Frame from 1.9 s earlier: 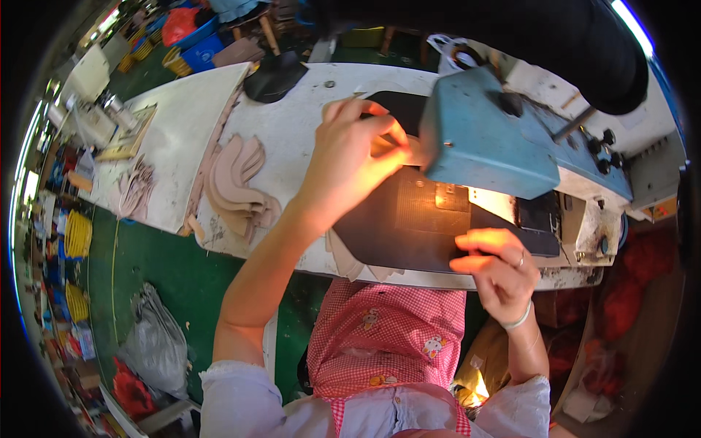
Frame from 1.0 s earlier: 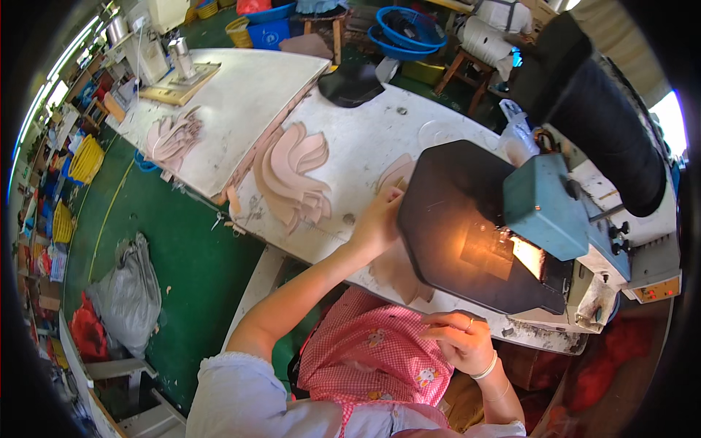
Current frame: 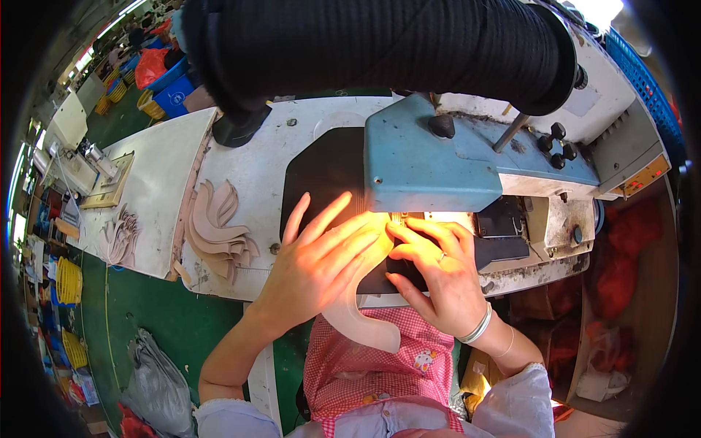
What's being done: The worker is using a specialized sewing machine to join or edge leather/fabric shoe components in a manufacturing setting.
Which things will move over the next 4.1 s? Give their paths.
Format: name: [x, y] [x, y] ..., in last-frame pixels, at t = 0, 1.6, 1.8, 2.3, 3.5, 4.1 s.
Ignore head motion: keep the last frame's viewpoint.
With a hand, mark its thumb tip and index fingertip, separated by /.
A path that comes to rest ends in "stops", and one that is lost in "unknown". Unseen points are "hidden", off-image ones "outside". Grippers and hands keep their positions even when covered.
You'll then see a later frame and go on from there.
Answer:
curved beige leather piece: [344, 293] [373, 281] [389, 281] [427, 249] [402, 227] [388, 224]
left hand: [357, 257]/[374, 231] [373, 242]/[386, 208] [371, 249]/[380, 212] [392, 245]/[379, 203] [378, 218]/[364, 192] [377, 223]/[381, 200]
right hand: [397, 279]/[397, 254] [413, 321]/[410, 308] [444, 313]/[436, 314] [494, 234]/[501, 222] [448, 260]/[439, 247] [429, 274]/[412, 266]

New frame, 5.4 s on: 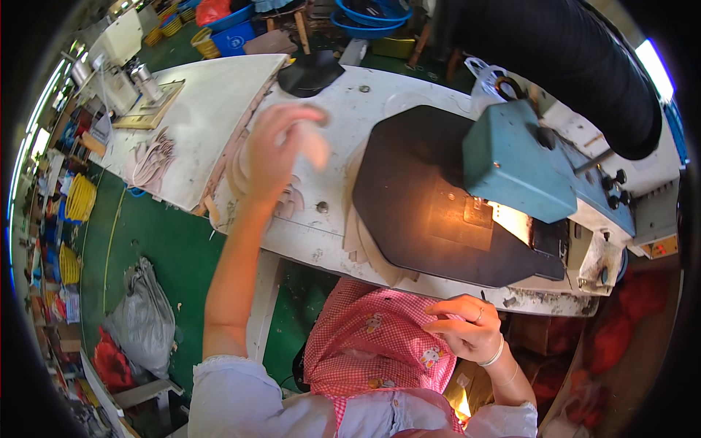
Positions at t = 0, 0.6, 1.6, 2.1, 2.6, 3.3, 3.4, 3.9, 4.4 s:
curved beige leather piece: [307, 142] [244, 158] stops
curved beige leather piece: hidden [372, 222] [426, 263] [420, 257] [422, 254] [467, 261] [479, 261] [495, 237] [486, 221]
left hand: [301, 131]/[314, 118] [380, 190]/[383, 169] [421, 249]/[445, 231] [423, 233]/[447, 216] [435, 230]/[452, 208] [436, 234]/[445, 198] [441, 236]/[448, 195] [450, 220]/[446, 182] [444, 202]/[440, 162]
right hand: [442, 327]/[430, 331] [422, 318]/[405, 318] [460, 266]/[465, 239] [464, 254]/[468, 229] [477, 263]/[475, 247] [518, 285]/[508, 291] [526, 276]/[522, 278] [545, 243]/[556, 229] [523, 258]/[529, 230]

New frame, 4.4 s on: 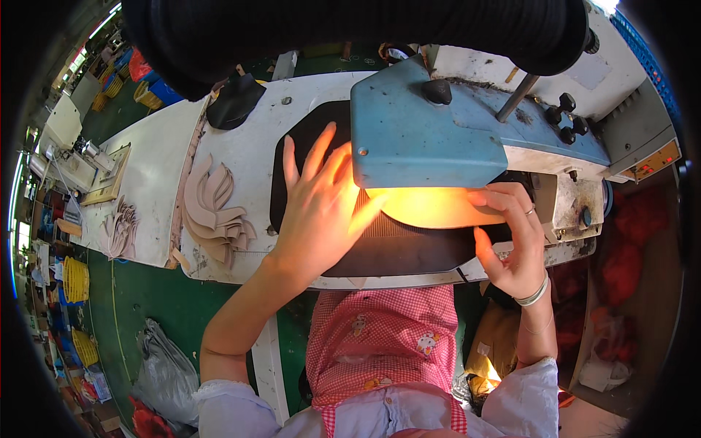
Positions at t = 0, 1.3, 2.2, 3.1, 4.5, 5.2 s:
curved beige leather piece: [414, 206] [389, 203] [330, 121] [194, 203] stops
curved beige leather piece: hidden hidden hidden [336, 229] [344, 286] [347, 271]
left hand: [376, 194]/[361, 155] [373, 202]/[380, 182] [372, 185]/[362, 167] [250, 216]/[249, 204] [354, 248]/[379, 212] [364, 235]/[381, 205]
right hand: [480, 229]/[475, 199] [437, 256]/[419, 248] [443, 254]/[428, 250] [359, 243]/[363, 226] [405, 261]/[400, 229] [407, 249]/[404, 220]

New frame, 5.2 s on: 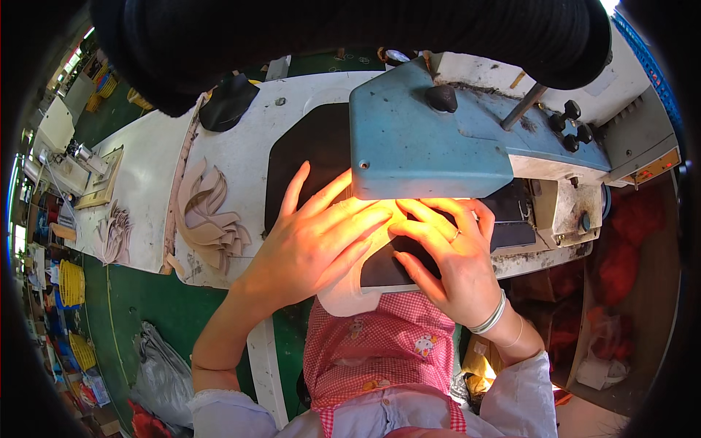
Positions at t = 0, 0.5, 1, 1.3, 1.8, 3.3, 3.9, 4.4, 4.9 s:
curved beige leather piece: [345, 279] [347, 278] [352, 277] [353, 277] [357, 268] [417, 214] [406, 211] [389, 213] [383, 208]
left hand: [362, 242]/[379, 211] [369, 241]/[380, 209] [370, 241]/[379, 209] [370, 243]/[379, 209] [371, 235]/[379, 201] [378, 208]/[359, 169] [367, 199]/[356, 170] [375, 210]/[371, 184] [372, 208]/[377, 185]
right hand: [406, 256]/[403, 226] [408, 254]/[402, 224] [406, 253]/[404, 223] [404, 255]/[401, 224] [424, 327]/[421, 297] [490, 208]/[490, 198] [471, 239]/[462, 217] [427, 254]/[411, 240] [426, 262]/[414, 253]

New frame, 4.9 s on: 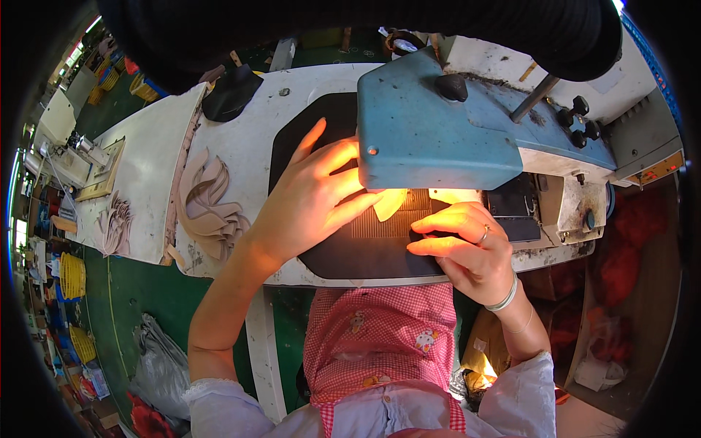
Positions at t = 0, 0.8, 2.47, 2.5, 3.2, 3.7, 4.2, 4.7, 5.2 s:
curved beige leather piece: [388, 199] [312, 120] [260, 252] [259, 257] [290, 313] [309, 305] [295, 308] [283, 319] [325, 312]
left hand: [376, 199]/[382, 176] [374, 181]/[367, 160] [227, 225]/[241, 217] [226, 227]/[239, 223] [283, 274]/[281, 276] [296, 268]/[300, 268] [299, 314]/[321, 311] [283, 310]/[314, 308] [331, 308]/[335, 291]
right hand: [431, 256]/[418, 245] [449, 253]/[435, 245] [360, 315]/[340, 314] [358, 316]/[338, 315] [302, 285]/[301, 281] [337, 272]/[322, 282] [342, 293]/[336, 295] [326, 299]/[318, 282] [368, 301]/[363, 294]

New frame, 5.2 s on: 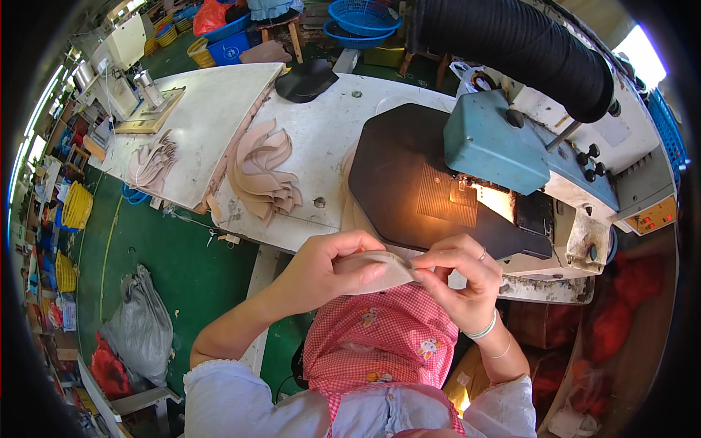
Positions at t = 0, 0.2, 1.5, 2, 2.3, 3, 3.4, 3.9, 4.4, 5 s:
curved beige leather piece: [375, 274] [376, 272] [379, 267] [383, 266] [383, 265] [388, 258] [388, 256] [394, 251] [391, 250] [397, 249]
left hand: [380, 272]/[384, 260] [386, 269]/[392, 254] [386, 274]/[391, 265] [396, 269]/[397, 261] [397, 268]/[399, 261] [401, 259]/[404, 254] [406, 258]/[403, 251] [409, 247]/[411, 244] [411, 251]/[409, 247] [414, 246]/[413, 237]
right hand: [415, 271]/[417, 259] [412, 267]/[412, 254] [416, 267]/[410, 256] [418, 267]/[414, 259] [419, 267]/[416, 257] [426, 252]/[418, 247] [423, 254]/[423, 241] [423, 243]/[425, 233] [429, 246]/[429, 231] [431, 247]/[432, 235]

